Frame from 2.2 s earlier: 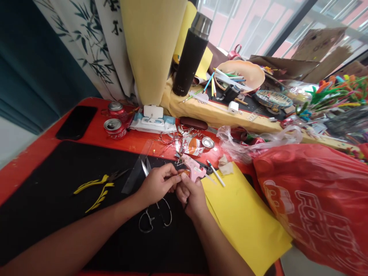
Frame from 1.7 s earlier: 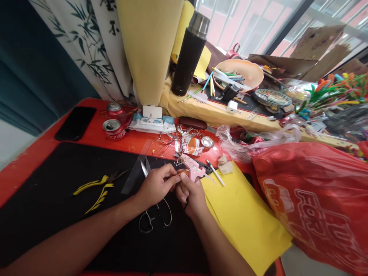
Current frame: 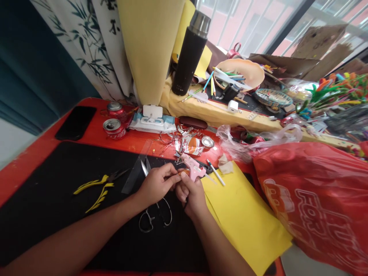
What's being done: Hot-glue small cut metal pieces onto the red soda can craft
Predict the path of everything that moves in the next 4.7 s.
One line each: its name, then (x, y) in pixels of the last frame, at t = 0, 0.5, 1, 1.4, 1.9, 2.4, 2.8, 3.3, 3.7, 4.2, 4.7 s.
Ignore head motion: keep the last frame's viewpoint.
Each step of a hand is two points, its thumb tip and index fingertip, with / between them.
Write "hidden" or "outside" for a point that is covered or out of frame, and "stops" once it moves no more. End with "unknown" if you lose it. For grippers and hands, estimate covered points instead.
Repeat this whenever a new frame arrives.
right hand: (182, 171)/(177, 175) (182, 171)/(177, 174) (182, 171)/(179, 179) (182, 171)/(181, 181) (182, 171)/(179, 177) (182, 171)/(178, 178) (182, 171)/(178, 179) (182, 171)/(180, 180) (182, 171)/(178, 177) (182, 171)/(179, 178) (183, 173)/(179, 180)

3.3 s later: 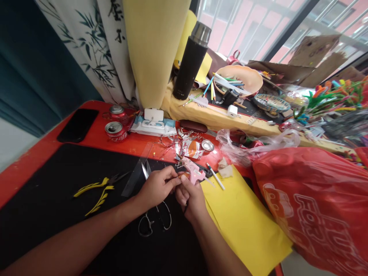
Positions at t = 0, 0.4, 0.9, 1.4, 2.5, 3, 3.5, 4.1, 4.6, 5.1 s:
right hand: (183, 175)/(181, 184) (183, 175)/(178, 181) (183, 175)/(179, 182) (184, 177)/(179, 184) (183, 175)/(183, 190) (182, 179)/(180, 189) (182, 176)/(183, 192) (182, 177)/(181, 187) (183, 178)/(182, 192) (182, 176)/(183, 190)

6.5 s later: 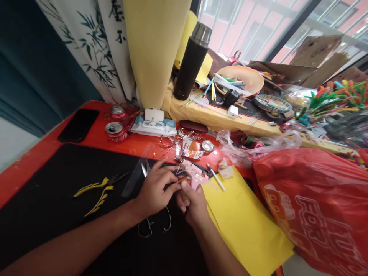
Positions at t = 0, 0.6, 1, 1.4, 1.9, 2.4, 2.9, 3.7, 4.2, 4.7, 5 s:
right hand: (183, 178)/(182, 190) (183, 176)/(184, 189) (183, 177)/(182, 186) (182, 177)/(182, 185) (183, 179)/(182, 191) (182, 176)/(184, 191) (183, 176)/(182, 188) (183, 182)/(181, 192) (182, 178)/(182, 187) (182, 178)/(179, 184) (182, 177)/(179, 184)

